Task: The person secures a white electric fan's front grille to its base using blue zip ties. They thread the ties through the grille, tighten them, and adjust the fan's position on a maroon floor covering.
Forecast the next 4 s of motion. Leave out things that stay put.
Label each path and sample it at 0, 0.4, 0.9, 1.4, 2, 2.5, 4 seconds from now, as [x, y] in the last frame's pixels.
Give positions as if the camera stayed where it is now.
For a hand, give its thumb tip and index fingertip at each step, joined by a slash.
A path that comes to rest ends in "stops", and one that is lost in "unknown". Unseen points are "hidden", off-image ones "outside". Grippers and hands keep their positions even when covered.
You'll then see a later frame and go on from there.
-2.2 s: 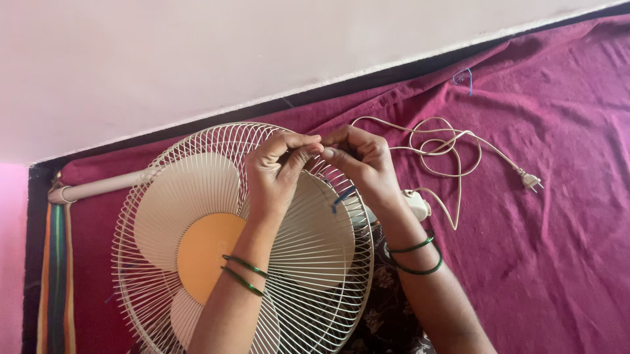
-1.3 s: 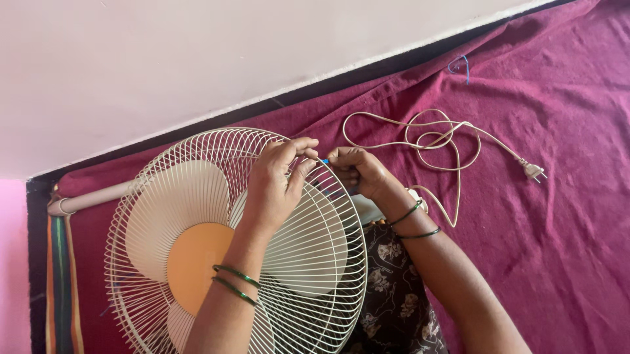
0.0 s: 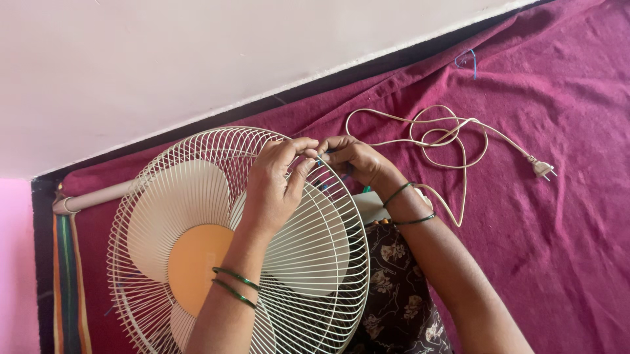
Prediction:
blue plastic tie: [325, 167] [321, 163] [324, 171] [323, 169] [321, 165] [318, 162] [338, 172]
left hand: [313, 158]/[314, 142] [311, 157]/[313, 143] [309, 157]/[312, 143] [311, 157]/[312, 141] [308, 157]/[313, 145] [308, 164]/[319, 152] [307, 165]/[319, 157]
right hand: [322, 155]/[319, 156] [328, 160]/[321, 157] [326, 168]/[322, 162] [324, 174]/[321, 174] [325, 163]/[320, 159] [325, 160]/[322, 155] [325, 154]/[331, 150]

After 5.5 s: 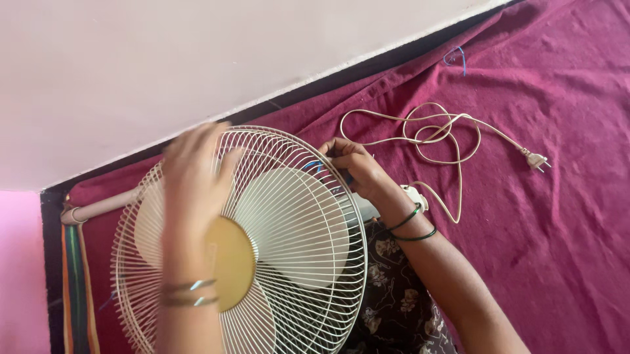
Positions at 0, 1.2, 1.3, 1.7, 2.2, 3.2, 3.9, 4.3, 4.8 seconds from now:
white wire fan grille with orange hub: [236, 254] [234, 268] [235, 268] [238, 260] [239, 257] stops
blue plastic tie: [314, 165] [315, 173] [318, 174] [321, 172] [326, 153] [335, 152] [334, 162] [333, 165] [328, 153]
left hand: [237, 153]/[220, 131] [290, 190]/[281, 155] [313, 158]/[313, 144] [315, 151]/[310, 160] [316, 147]/[314, 143] [304, 137]/[309, 134] [312, 138]/[311, 140] [308, 141]/[312, 137] [318, 146]/[316, 128]
right hand: [325, 161]/[319, 154] [322, 171]/[320, 163] [323, 170]/[320, 161] [325, 172]/[320, 166] [336, 155]/[333, 152] [325, 147]/[316, 130] [324, 143]/[324, 142] [327, 152]/[327, 153] [323, 139]/[324, 140]

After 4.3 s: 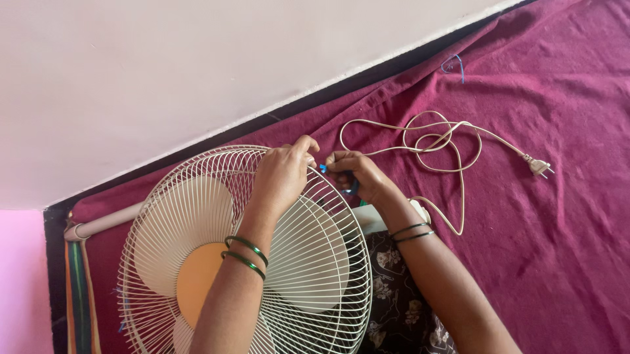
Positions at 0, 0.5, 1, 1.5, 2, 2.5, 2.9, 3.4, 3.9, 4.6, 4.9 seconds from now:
blue plastic tie: [336, 177] [330, 166] [325, 154] [337, 155] [329, 176] [344, 188] [331, 177] [334, 178] [344, 182] stops
right hand: [330, 164]/[329, 166] [325, 152]/[326, 153] [316, 160]/[314, 144] [323, 154]/[322, 149] [322, 172]/[320, 171] [320, 174]/[317, 171] [320, 173]/[319, 169] [323, 170]/[319, 164] [324, 170]/[322, 160] [323, 169]/[320, 166] [321, 168]/[316, 165]

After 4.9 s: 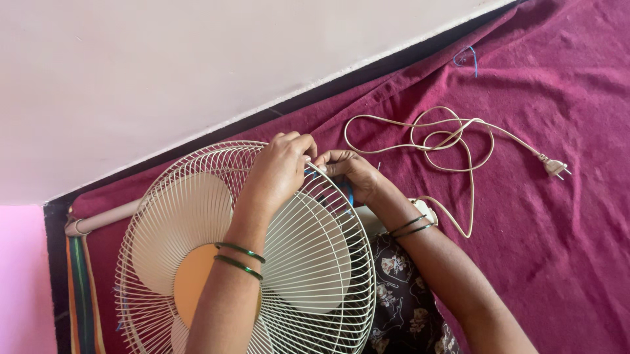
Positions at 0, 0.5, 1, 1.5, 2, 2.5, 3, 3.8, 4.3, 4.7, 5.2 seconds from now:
blue plastic tie: [341, 183] [349, 157] [339, 161] [336, 153] [340, 122] [346, 113] [333, 107] [331, 172] [330, 174] [322, 166] [327, 170]
left hand: [307, 157]/[310, 155] [318, 154]/[317, 135] [316, 144]/[314, 130] [310, 135]/[312, 129] [298, 120]/[295, 121] [305, 120]/[304, 125] [290, 114]/[285, 139] [305, 138]/[313, 111] [307, 130]/[308, 129] [310, 124]/[308, 131] [306, 133]/[309, 124]
right hand: [321, 166]/[316, 164] [340, 137]/[339, 135] [325, 138]/[326, 137] [334, 133]/[321, 132] [323, 143]/[310, 125] [352, 100]/[341, 106] [353, 114]/[357, 83] [326, 120]/[321, 124] [321, 135]/[316, 125] [322, 127]/[315, 126] [324, 127]/[317, 121]

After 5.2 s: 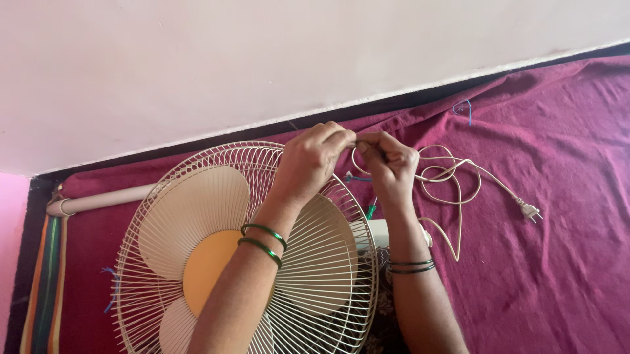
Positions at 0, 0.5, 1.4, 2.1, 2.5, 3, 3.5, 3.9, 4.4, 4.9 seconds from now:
blue plastic tie: [358, 178] [355, 174] [360, 157] [352, 180] [358, 173] [356, 178] [355, 173] [361, 176] [374, 148] [378, 142]
left hand: [347, 144]/[352, 136] [353, 145]/[352, 140] [350, 146]/[347, 134] [346, 143]/[347, 147] [346, 149]/[359, 132] [353, 141]/[349, 137] [355, 139]/[354, 146] [352, 143]/[365, 131] [356, 134]/[356, 135] [358, 138]/[364, 130]
right hand: [360, 143]/[357, 136] [365, 138]/[357, 138] [368, 139]/[363, 136] [356, 144]/[353, 138] [366, 138]/[362, 136] [361, 140]/[359, 138] [364, 140]/[360, 140] [370, 137]/[370, 137] [364, 138]/[363, 131] [379, 132]/[374, 132]

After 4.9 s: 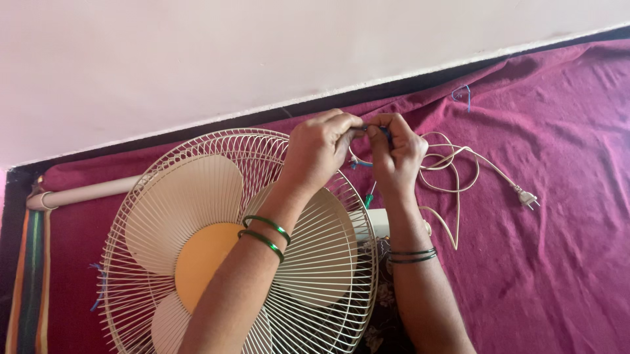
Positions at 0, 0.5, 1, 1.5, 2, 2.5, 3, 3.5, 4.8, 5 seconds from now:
blue plastic tie: [374, 136] [386, 141] [379, 143] [348, 169] [340, 177] [342, 184] [335, 179] [334, 179] [330, 190] [329, 186]
left hand: [354, 131]/[360, 123] [352, 133]/[354, 136] [349, 142]/[356, 134] [324, 138]/[334, 125] [330, 145]/[342, 136] [337, 141]/[340, 136] [333, 139]/[339, 133] [333, 140]/[337, 132] [331, 150]/[346, 142] [332, 152]/[348, 147]
right hand: [376, 125]/[371, 125] [365, 134]/[366, 128] [373, 137]/[371, 133] [350, 170]/[350, 167] [351, 176]/[345, 177] [353, 180]/[333, 173] [352, 177]/[340, 179] [345, 182]/[339, 179] [344, 179]/[332, 175] [345, 179]/[334, 175]

